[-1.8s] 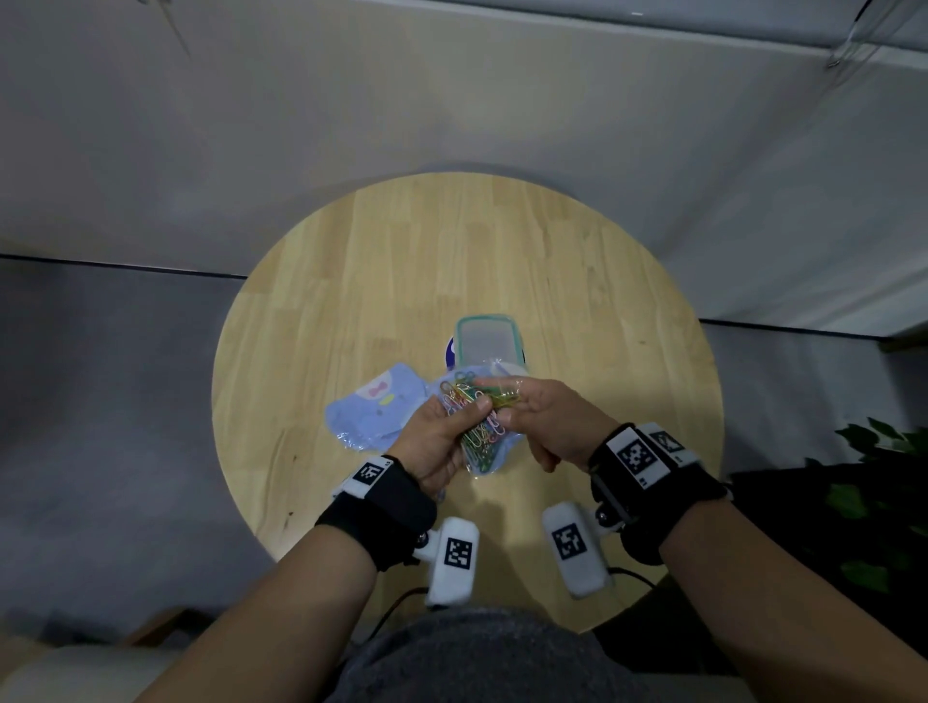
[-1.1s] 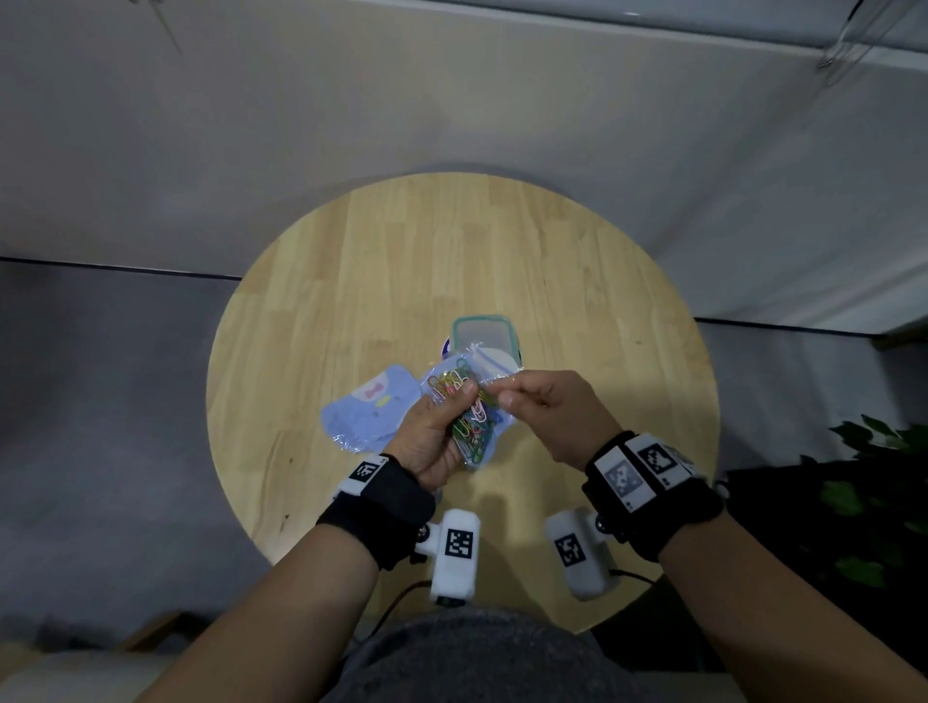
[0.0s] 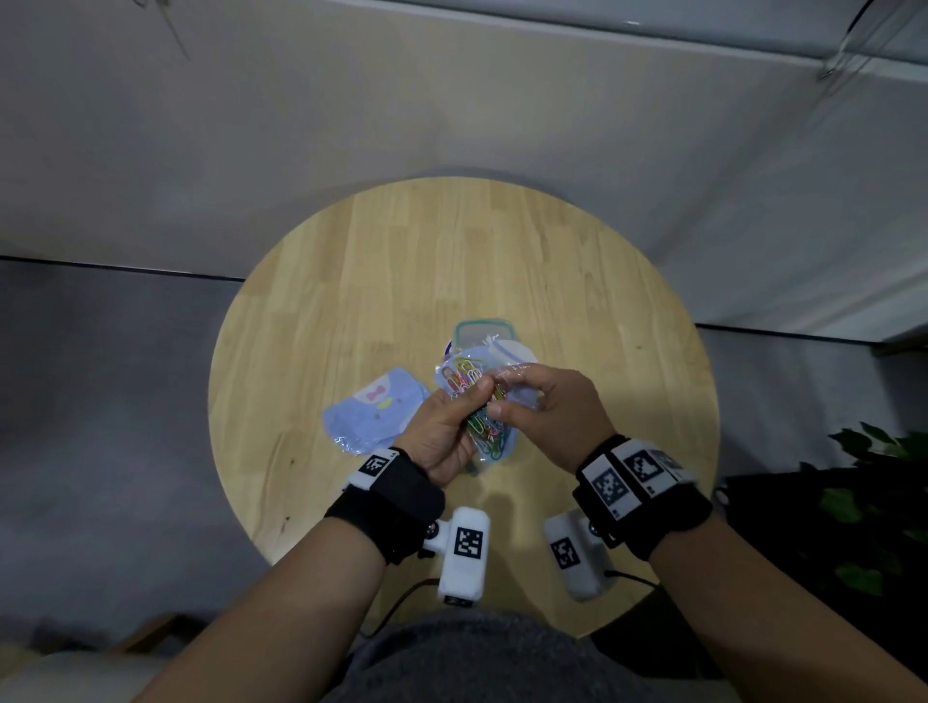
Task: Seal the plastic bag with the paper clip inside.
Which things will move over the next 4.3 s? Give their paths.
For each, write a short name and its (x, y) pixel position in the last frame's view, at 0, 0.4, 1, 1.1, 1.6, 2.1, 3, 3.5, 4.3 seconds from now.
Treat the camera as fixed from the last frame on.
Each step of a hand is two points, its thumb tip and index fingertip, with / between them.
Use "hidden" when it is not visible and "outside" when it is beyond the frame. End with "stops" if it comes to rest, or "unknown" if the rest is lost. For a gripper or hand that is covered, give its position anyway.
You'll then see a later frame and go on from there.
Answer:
blue and clear zip bag of paper clips: (483, 396) (482, 397) (463, 388) (454, 390) (408, 431) (388, 445) (472, 437) (421, 441) (412, 454)
bunch of colored paper clips: (438, 485) (438, 485) (438, 485) (438, 485) (438, 485) (437, 474) (487, 422) (435, 485) (435, 485)
left hand: (494, 375)/(512, 373) (493, 380)/(516, 386) (488, 432)/(450, 350) (474, 428)/(442, 356) (442, 463)/(395, 395) (416, 481)/(375, 413) (486, 479)/(460, 393) (451, 483)/(405, 404) (436, 493)/(395, 418)
right hand: (492, 406)/(489, 375) (498, 400)/(492, 389) (458, 406)/(456, 412) (450, 413)/(445, 416) (486, 409)/(475, 399) (469, 475)/(463, 459) (505, 420)/(502, 419) (515, 460)/(521, 449) (491, 495)/(479, 489)

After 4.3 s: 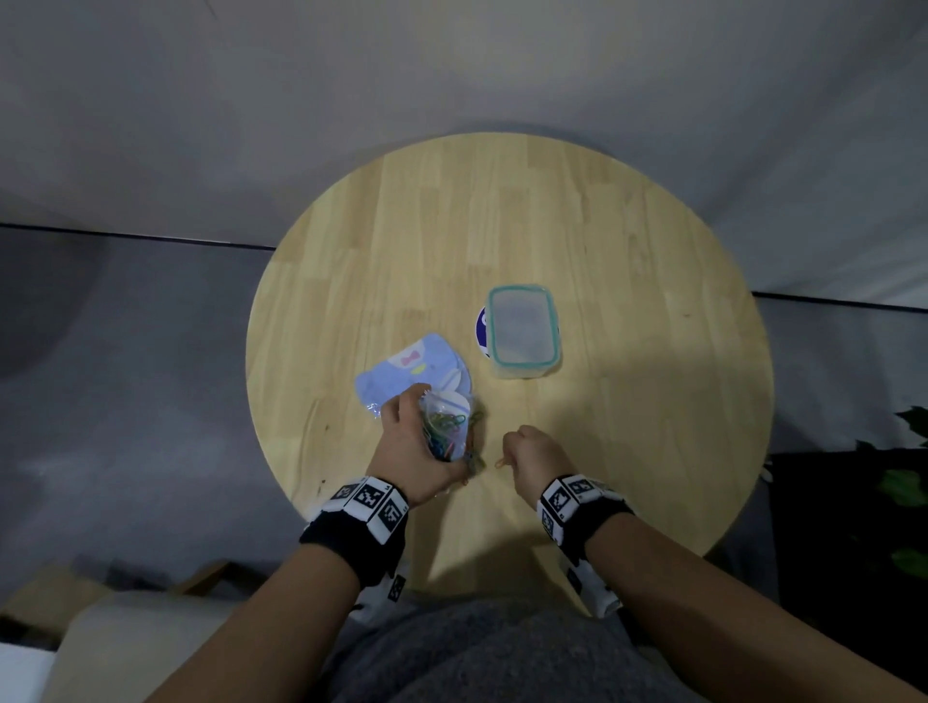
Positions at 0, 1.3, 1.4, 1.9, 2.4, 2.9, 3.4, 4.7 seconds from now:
blue and clear zip bag of paper clips: (445, 423) (426, 410) (423, 413) (426, 414) (453, 412) (409, 420) (417, 423) (464, 388)
bunch of colored paper clips: (476, 461) (476, 461) (476, 461) (476, 461) (460, 452) (452, 447) (461, 454) (453, 464)
left hand: (469, 463)/(427, 387) (451, 445)/(409, 374) (447, 450)/(405, 379) (450, 452)/(410, 381) (475, 448)/(439, 370) (431, 457)/(391, 387) (444, 460)/(403, 390) (493, 423)/(450, 347)
right hand: (525, 466)/(512, 460) (523, 468)/(504, 448) (526, 468)/(513, 458) (521, 491)/(515, 476) (460, 389)/(456, 389) (455, 476)/(473, 418) (497, 463)/(494, 448) (476, 399)/(464, 392)

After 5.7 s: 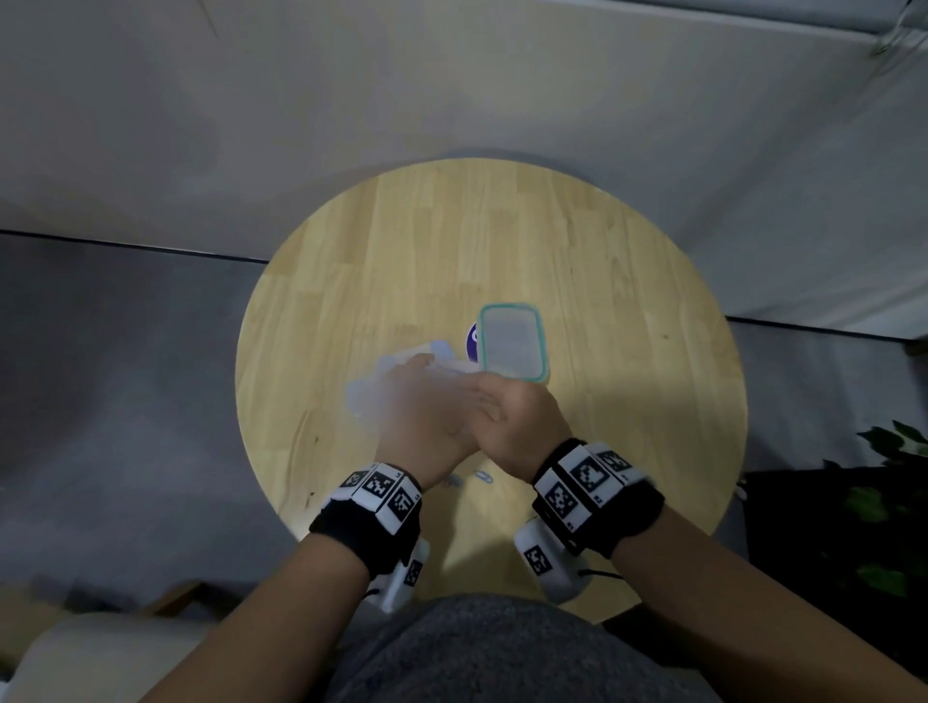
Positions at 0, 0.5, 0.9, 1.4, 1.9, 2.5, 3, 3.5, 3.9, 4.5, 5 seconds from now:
blue and clear zip bag of paper clips: (452, 397) (399, 426) (406, 416) (389, 418) (381, 423) (384, 427) (381, 425) (377, 426) (395, 432) stops
bunch of colored paper clips: (474, 477) (474, 477) (474, 477) (431, 429) (426, 428) (426, 429) (421, 432) (424, 434) (453, 447) (442, 444) (428, 443)
left hand: (475, 428)/(431, 358) (429, 462)/(381, 392) (431, 454)/(388, 385) (411, 453)/(369, 386) (406, 456)/(361, 394) (407, 460)/(364, 396) (402, 460)/(360, 396) (398, 463)/(356, 397) (415, 466)/(373, 401) stops
right hand: (466, 406)/(451, 383) (479, 475)/(483, 466) (483, 470)/(471, 457) (449, 452)/(457, 441) (454, 450)/(461, 443) (460, 460)/(451, 426) (455, 456)/(448, 444) (449, 452)/(459, 454) (487, 467)/(485, 464) (468, 456)/(468, 449) (456, 454)/(455, 438)

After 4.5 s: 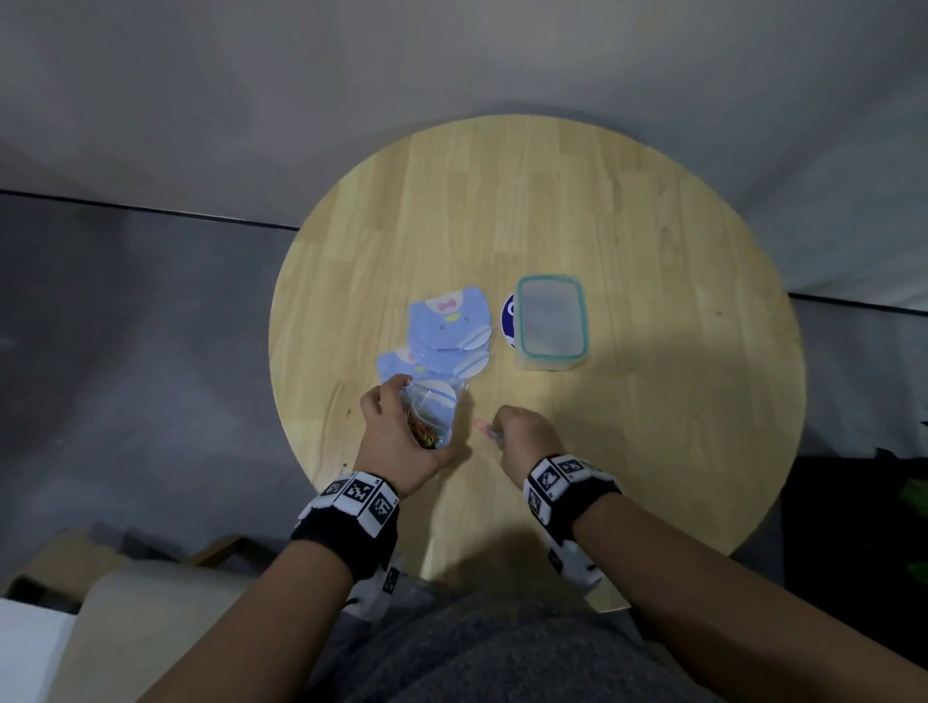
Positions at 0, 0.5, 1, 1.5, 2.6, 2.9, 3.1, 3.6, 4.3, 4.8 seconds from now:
blue and clear zip bag of paper clips: (431, 412) (430, 407) (472, 378) (497, 347) (585, 362) (591, 363) (599, 362) (608, 351) (613, 340) (591, 330)
bunch of colored paper clips: (490, 432) (475, 435) (478, 356) hidden hidden hidden hidden hidden hidden hidden
left hand: (453, 451)/(409, 380) (454, 446)/(411, 376) (492, 413)/(452, 346) (519, 379)/(475, 319) (591, 373)/(586, 344) (596, 368)/(592, 335) (599, 368)/(597, 339) (617, 354)/(612, 317) (609, 318)/(605, 317) (585, 303)/(584, 292)
right hand: (502, 434)/(502, 427) (490, 432)/(488, 416) (476, 367)/(489, 356) (502, 370)/(492, 357) (578, 339)/(567, 335) (597, 342)/(594, 336) (596, 341)/(585, 342) (617, 332)/(628, 323) (620, 316)/(624, 313) (637, 294)/(664, 247)

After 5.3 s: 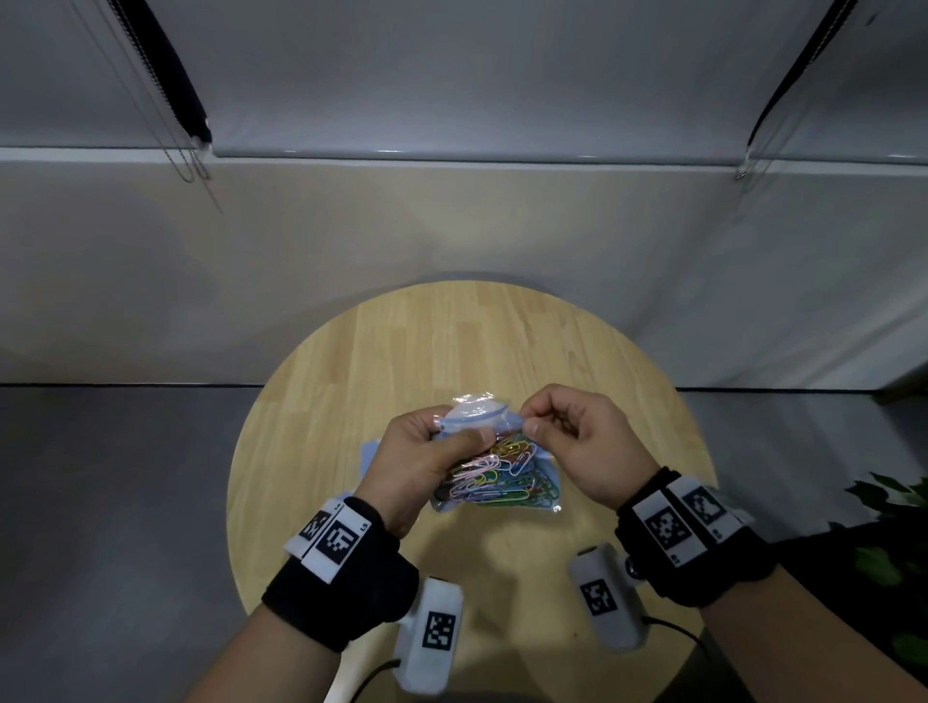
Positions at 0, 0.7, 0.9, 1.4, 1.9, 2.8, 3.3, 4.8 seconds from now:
blue and clear zip bag of paper clips: (497, 459) (488, 476) (481, 479) (493, 495) (500, 508) (510, 495) (507, 501) (511, 468)
left hand: (497, 433)/(494, 423) (496, 449)/(489, 445) (484, 449)/(481, 447) (503, 455)/(487, 463) (513, 467)/(502, 471) (510, 451)/(504, 457) (511, 454)/(505, 459) (491, 435)/(489, 445)
right hand: (523, 423)/(520, 429) (512, 437)/(515, 446) (525, 441)/(527, 452) (525, 448)/(524, 455) (527, 464)/(530, 471) (527, 454)/(528, 455) (522, 458)/(521, 460) (510, 440)/(516, 439)

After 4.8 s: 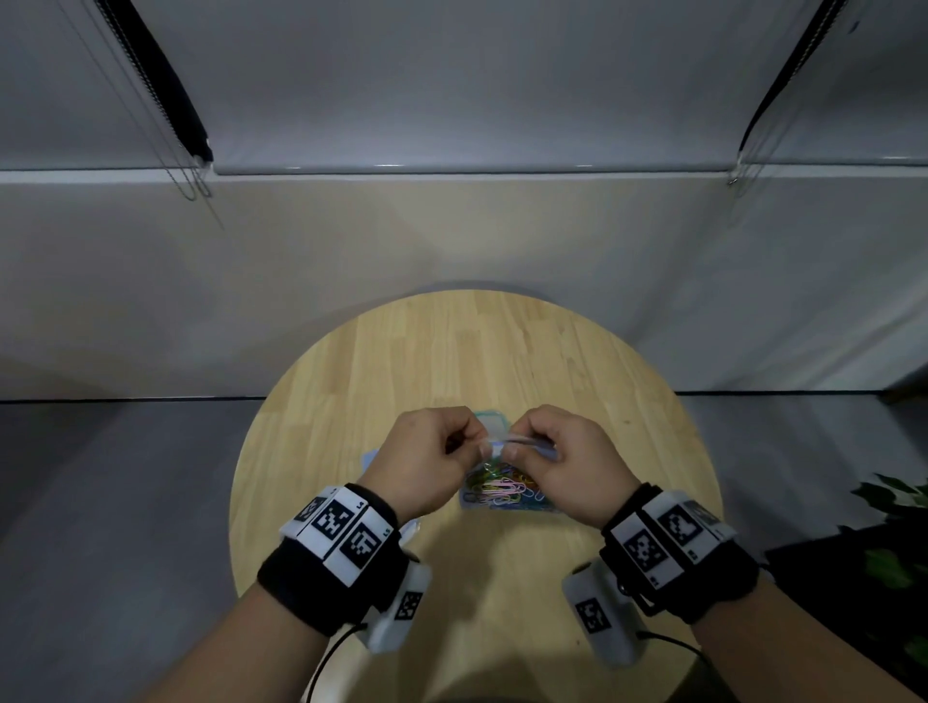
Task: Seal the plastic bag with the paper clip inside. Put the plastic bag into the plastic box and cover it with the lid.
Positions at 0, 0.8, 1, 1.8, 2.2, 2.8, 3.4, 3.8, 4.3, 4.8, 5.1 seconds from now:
blue and clear zip bag of paper clips: (506, 475) (501, 479) (498, 473) (519, 551) (560, 526) (567, 505) stops
clear plastic box: (490, 426) (490, 426) (490, 426) (490, 426) (487, 449) (486, 515) (478, 557) (476, 560) (470, 560) (468, 535) (468, 535)
clear lid with teal rim: (490, 423) (490, 423) (490, 423) (490, 423) (487, 444) (486, 508) (476, 548) (473, 551) (465, 548) (458, 533) (488, 520)
stack of blue printed zip bags: (370, 461) (370, 461) (370, 461) (370, 461) (370, 461) (370, 461) (370, 461) (370, 461) (370, 461) (400, 452) (390, 453)
left hand: (486, 443)/(485, 453) (503, 448)/(492, 458) (485, 445)/(480, 456) (496, 520)/(479, 524) (466, 473)/(461, 464) (471, 556)/(454, 525) (464, 554)/(437, 557) (445, 570)/(427, 574) (437, 552)/(412, 560) (381, 463)/(364, 455) (380, 471)/(378, 466)
right hand: (504, 447)/(511, 447) (514, 448)/(516, 451) (522, 448)/(525, 452) (553, 531)/(564, 541) (585, 537)/(588, 548) (520, 512)/(511, 503) (503, 554)/(522, 554) (503, 549)/(512, 537) (496, 564)/(525, 548) (507, 554)/(510, 540) (528, 541)/(532, 521)

